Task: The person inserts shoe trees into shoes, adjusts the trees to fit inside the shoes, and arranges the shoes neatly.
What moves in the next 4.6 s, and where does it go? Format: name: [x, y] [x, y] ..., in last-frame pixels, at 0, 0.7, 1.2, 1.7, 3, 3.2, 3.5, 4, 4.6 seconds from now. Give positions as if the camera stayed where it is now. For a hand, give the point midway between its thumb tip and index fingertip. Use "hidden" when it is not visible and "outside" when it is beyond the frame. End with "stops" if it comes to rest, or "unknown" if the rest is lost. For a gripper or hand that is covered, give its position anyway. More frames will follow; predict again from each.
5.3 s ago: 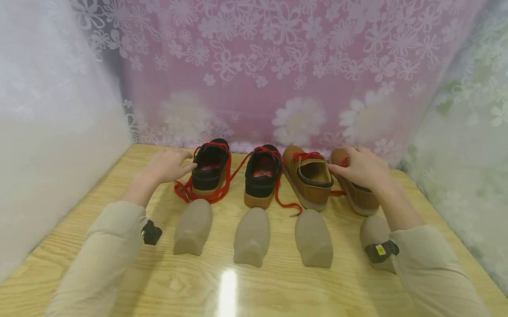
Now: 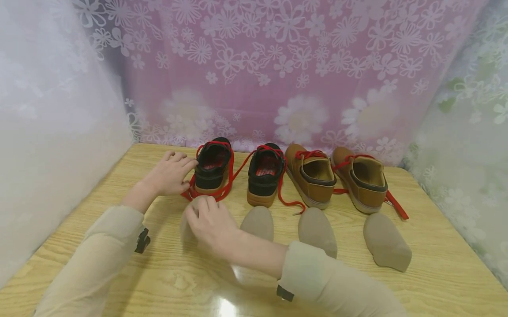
beige shoe tree: [193, 223] [206, 195] [218, 171] [223, 158] [211, 154] [211, 153] [210, 152] stops
right hand: [203, 218] [222, 194] [232, 169] [235, 155] [219, 151] [218, 152] [215, 149] stops

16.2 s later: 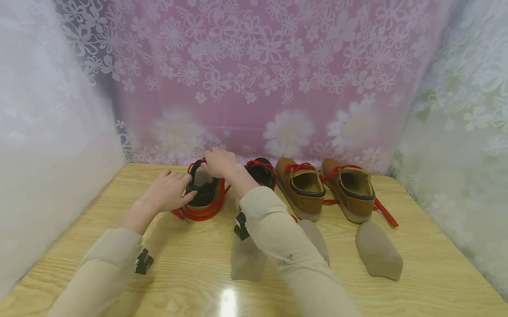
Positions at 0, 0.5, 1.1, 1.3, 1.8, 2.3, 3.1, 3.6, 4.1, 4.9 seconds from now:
beige shoe tree: [248, 253] [248, 253] [248, 253] [248, 253] [248, 253] [248, 253] [248, 253] [248, 253] [259, 244] [259, 242]
left hand: [198, 188] [200, 189] [211, 191] [217, 193] [227, 199] [231, 211] [249, 246] [257, 262] stops
right hand: [209, 161] [221, 161] [230, 175] [233, 181] [251, 193] [264, 193] [268, 199] [270, 197] stops

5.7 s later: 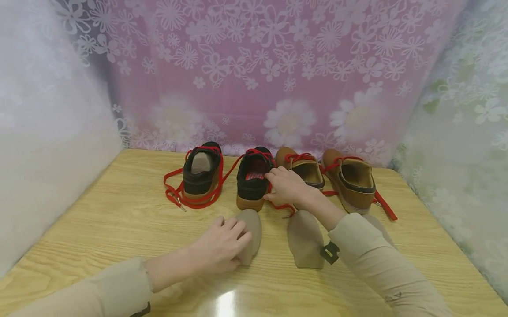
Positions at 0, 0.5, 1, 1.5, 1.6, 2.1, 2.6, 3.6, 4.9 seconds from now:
beige shoe tree: [247, 237] [244, 234] [240, 231] [242, 228] [243, 226] [241, 213] [237, 198] [243, 174] [256, 175]
left hand: [246, 247] [245, 243] [239, 240] [238, 233] [239, 231] [237, 217] [233, 203] [242, 180] [257, 177]

